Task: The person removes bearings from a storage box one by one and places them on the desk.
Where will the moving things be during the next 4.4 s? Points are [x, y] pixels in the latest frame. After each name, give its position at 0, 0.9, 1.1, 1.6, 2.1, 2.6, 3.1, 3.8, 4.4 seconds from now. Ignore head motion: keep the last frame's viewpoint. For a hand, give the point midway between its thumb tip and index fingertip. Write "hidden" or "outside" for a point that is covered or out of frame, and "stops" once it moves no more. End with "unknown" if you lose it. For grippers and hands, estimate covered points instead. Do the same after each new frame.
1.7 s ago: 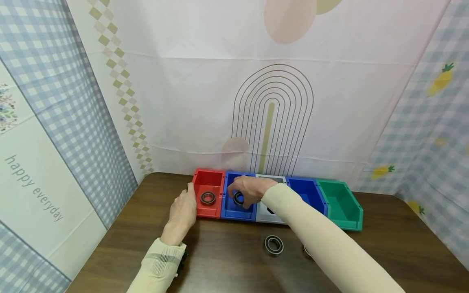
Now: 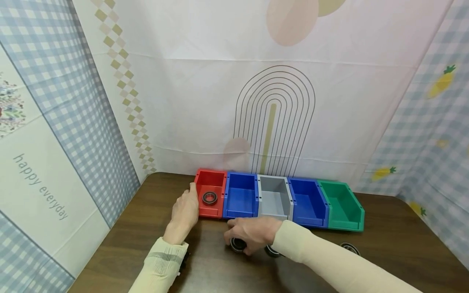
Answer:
black and silver ball bearing: [210, 198] [210, 198] [210, 198] [210, 198] [209, 197] [208, 198] [208, 198] [208, 194] [210, 211]
right hand: [238, 251] [222, 219] [216, 207] [212, 197] [208, 198] [208, 199] [208, 199] [208, 200] [210, 219]

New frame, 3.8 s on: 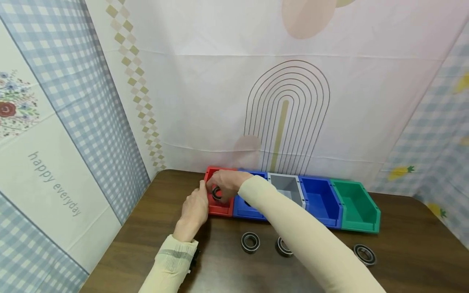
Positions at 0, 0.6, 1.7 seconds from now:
black and silver ball bearing: [218, 193] [221, 210] [219, 245]
right hand: [218, 198] [221, 217] [220, 251]

